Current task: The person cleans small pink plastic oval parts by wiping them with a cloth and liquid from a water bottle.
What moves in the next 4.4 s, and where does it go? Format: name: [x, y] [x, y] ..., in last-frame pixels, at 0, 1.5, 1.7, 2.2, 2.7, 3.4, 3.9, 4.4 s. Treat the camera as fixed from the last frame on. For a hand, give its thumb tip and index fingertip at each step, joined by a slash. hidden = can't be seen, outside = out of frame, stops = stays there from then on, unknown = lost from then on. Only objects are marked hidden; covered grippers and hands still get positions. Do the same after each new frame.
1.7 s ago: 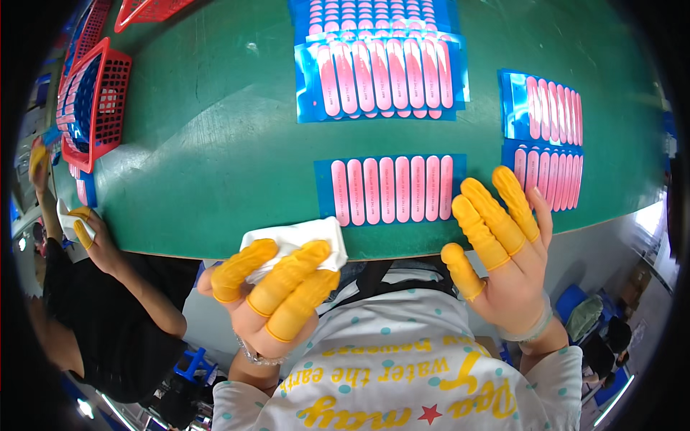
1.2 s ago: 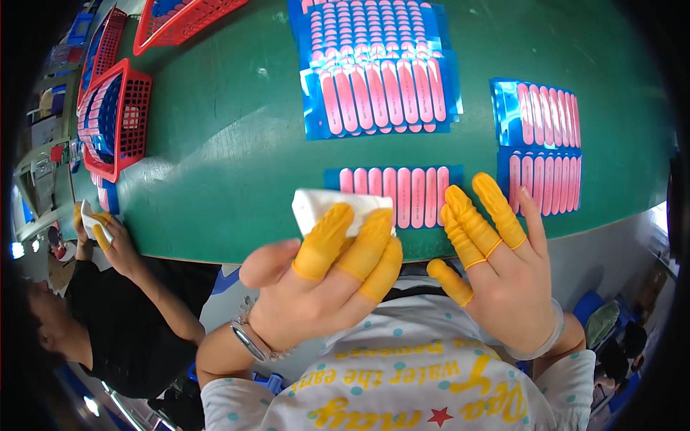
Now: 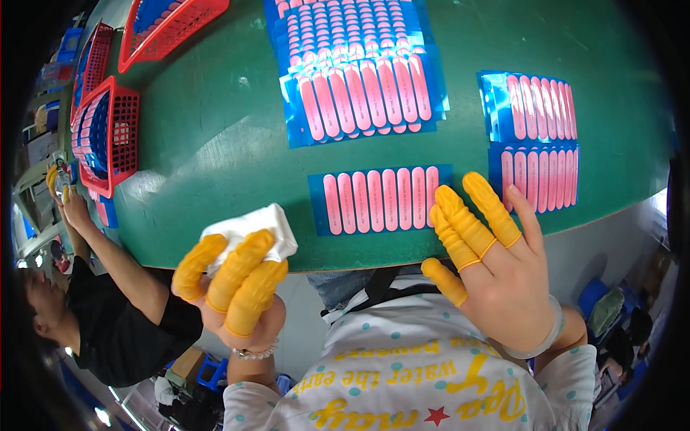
folded white cloth: [252, 236] [241, 218] [237, 216] [240, 213] [238, 220] [244, 219] [252, 221] [316, 180]
blue sheet of pink ovals: [382, 200] [383, 202] [383, 202] [383, 202] [388, 238] [531, 113] [537, 108] [537, 108]
blue sheet of pink ovals: [360, 99] [360, 99] [360, 99] [360, 99] [360, 99] [360, 99] [360, 99] [377, 190]
left hand: [277, 261]/[283, 265] [257, 237]/[252, 233] [250, 237]/[258, 237] [250, 233]/[259, 235] [249, 243]/[246, 234] [253, 241]/[260, 237] [273, 245]/[276, 246] [339, 228]/[351, 207]
right hand: [438, 269]/[444, 220] [456, 256]/[458, 228] [468, 261]/[473, 237] [446, 271]/[452, 253] [446, 283]/[427, 264] [587, 159]/[579, 136] [374, 233]/[393, 124] [386, 289]/[398, 195]

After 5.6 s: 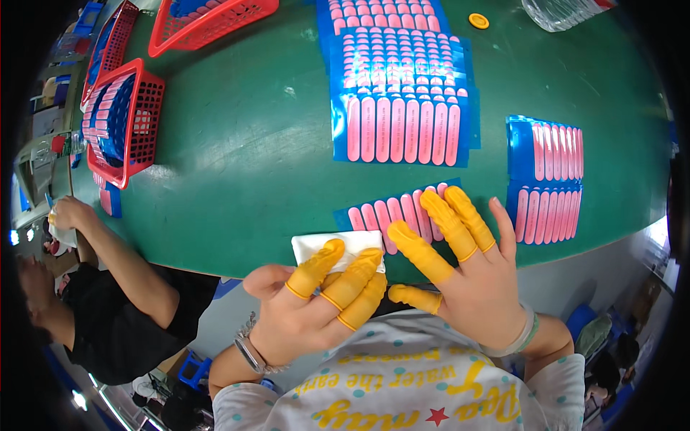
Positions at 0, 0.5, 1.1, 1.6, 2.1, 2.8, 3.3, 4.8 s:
folded white cloth: [337, 251] [329, 247] [322, 248] [334, 194] [347, 210] [363, 205] [364, 201] [376, 256]
blue sheet of pink ovals: [401, 218] [403, 224] [399, 220] [401, 222] [403, 214] [412, 209] [413, 209] [388, 223]
left hand: [352, 295]/[372, 283] [347, 290]/[366, 278] [346, 289]/[362, 273] [363, 245]/[376, 224] [374, 262]/[390, 253] [383, 255]/[406, 236] [389, 249]/[411, 227] [395, 305]/[411, 290]
right hand: [403, 290]/[404, 227] [397, 293]/[399, 231] [403, 285]/[404, 228] [391, 304]/[405, 230] [405, 303]/[421, 227] [413, 282]/[425, 225] [411, 286]/[423, 229] [421, 287]/[435, 228]

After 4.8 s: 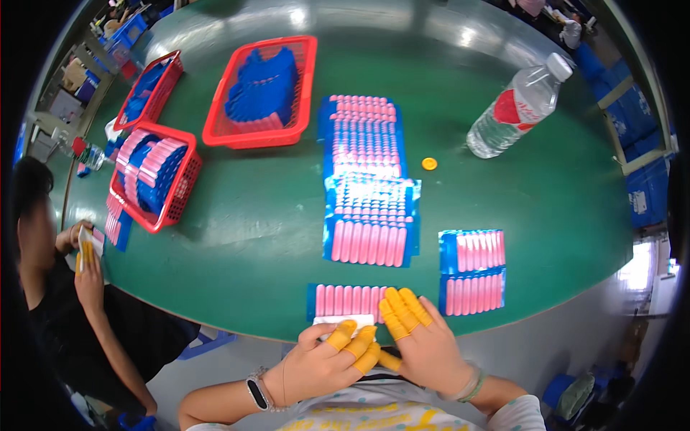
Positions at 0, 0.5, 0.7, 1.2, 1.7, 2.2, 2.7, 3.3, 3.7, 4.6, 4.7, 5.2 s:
folded white cloth: [344, 324] [351, 310] [357, 317] [351, 322] [364, 283] [361, 308] [330, 285] [350, 325] [282, 311] [262, 285] [264, 285] [267, 287]
blue sheet of pink ovals: [354, 303] [350, 298] [357, 302] [350, 303] [334, 307] [342, 300] [349, 293] [342, 295] [346, 289] [471, 258] [478, 252] [471, 250]
left hand: [357, 361]/[369, 349] [360, 346]/[375, 338] [366, 356]/[378, 350] [360, 358]/[375, 352] [377, 329]/[386, 321] [371, 347]/[382, 343] [347, 325]/[359, 315] [364, 360]/[376, 351] [281, 328]/[289, 332] [256, 301]/[260, 307] [258, 301]/[261, 305] [261, 301]/[267, 307]
right hand: [377, 351]/[387, 307] [379, 349]/[388, 304] [385, 349]/[397, 304] [386, 350]/[398, 304] [386, 348]/[398, 308] [396, 349]/[401, 314] [362, 363]/[370, 317] [389, 346]/[396, 318] [390, 350]/[389, 308] [495, 291]/[494, 276] [503, 283]/[504, 266] [507, 275]/[514, 252]

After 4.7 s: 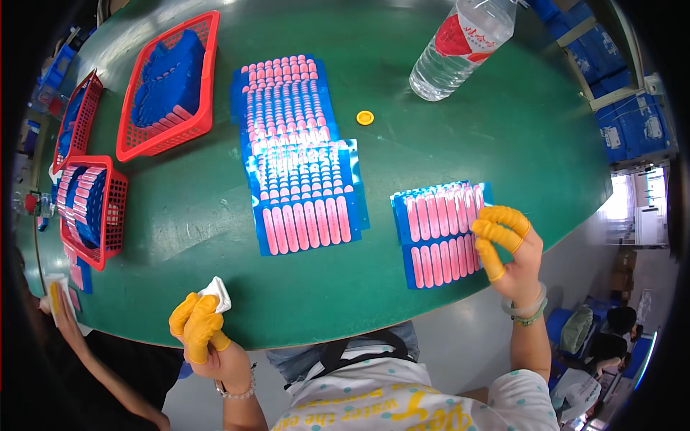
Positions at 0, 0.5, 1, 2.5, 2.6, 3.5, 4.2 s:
folded white cloth: [215, 295] [217, 298] [242, 295] [279, 321] [279, 319] [268, 328] [273, 274]
blue sheet of pink ovals: [306, 224] [306, 224] [307, 276] [308, 289] [308, 289] [309, 290] [315, 288]
left hand: [213, 314]/[217, 318] [215, 314]/[222, 320] [234, 314]/[235, 311] [287, 339]/[304, 316] [285, 337]/[302, 314] [279, 348]/[290, 328] [286, 307]/[299, 279]
right hand: [480, 244]/[478, 225] [484, 234]/[488, 207] [330, 349]/[333, 285] [330, 342]/[330, 305] [330, 341]/[330, 305] [330, 344]/[328, 305] [340, 350]/[332, 302]

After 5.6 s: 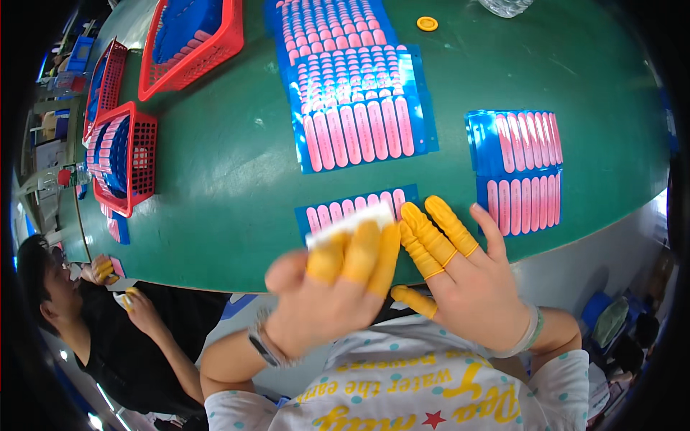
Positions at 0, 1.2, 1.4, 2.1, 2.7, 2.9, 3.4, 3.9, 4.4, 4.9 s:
folded white cloth: [350, 226] [370, 184] [376, 256] [238, 229] [241, 228] [239, 226] [236, 220] [249, 218] [268, 218] [300, 202]
blue sheet of pink ovals: [358, 214] [338, 209] [359, 221] [365, 221] [391, 256] [471, 220] [518, 204] stops
blue sheet of pink ovals: [358, 134] [358, 134] [358, 134] [358, 134] [358, 134] [358, 134] [358, 134] [358, 134] [339, 192] [341, 231]
left hand: [356, 261]/[381, 230] [379, 237]/[402, 201] [382, 287]/[403, 257] [237, 254]/[234, 238] [236, 256]/[233, 241] [236, 254]/[234, 237] [238, 247]/[231, 230] [249, 247]/[243, 230] [265, 244]/[239, 228] [303, 249]/[315, 217]
right hand: [403, 291]/[408, 232] [424, 287]/[436, 242] [427, 285]/[437, 236] [417, 278]/[438, 223] [445, 304]/[420, 286] [505, 279]/[494, 262] [551, 239]/[551, 223] [527, 255]/[551, 213] [361, 282]/[365, 208] [364, 302]/[359, 242]

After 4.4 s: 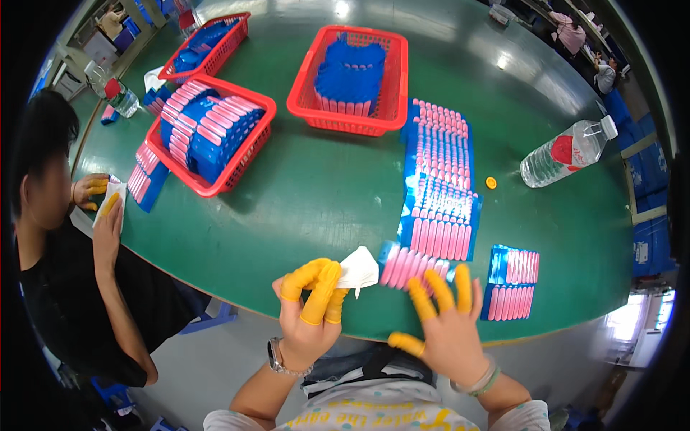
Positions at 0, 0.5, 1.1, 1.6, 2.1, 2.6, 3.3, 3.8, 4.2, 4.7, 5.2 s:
folded white cloth: [357, 269] [374, 267] [360, 312] [355, 311] [360, 300] [376, 278] [375, 304] [395, 269] [378, 317] [388, 318] [412, 266]
blue sheet of pink ovals: [415, 268] [403, 295] [398, 292] [399, 294] [398, 293] [405, 289] [399, 290] [423, 296] [401, 292] [399, 292] [389, 279]
left hand: [337, 288]/[331, 267] [361, 302]/[384, 280] [355, 333]/[377, 318] [351, 336]/[373, 318] [361, 328]/[383, 308] [375, 315]/[396, 294] [379, 331]/[394, 312] [393, 307]/[410, 291] [376, 344]/[398, 331] [382, 340]/[404, 320] [404, 306]/[426, 288]
right hand: [391, 337]/[415, 284] [388, 353]/[399, 308] [386, 354]/[396, 308] [387, 357]/[399, 307] [388, 354]/[401, 307] [401, 341]/[417, 303] [411, 338]/[422, 307] [414, 337]/[429, 303] [422, 340]/[435, 308] [421, 342]/[434, 312] [417, 348]/[434, 311]

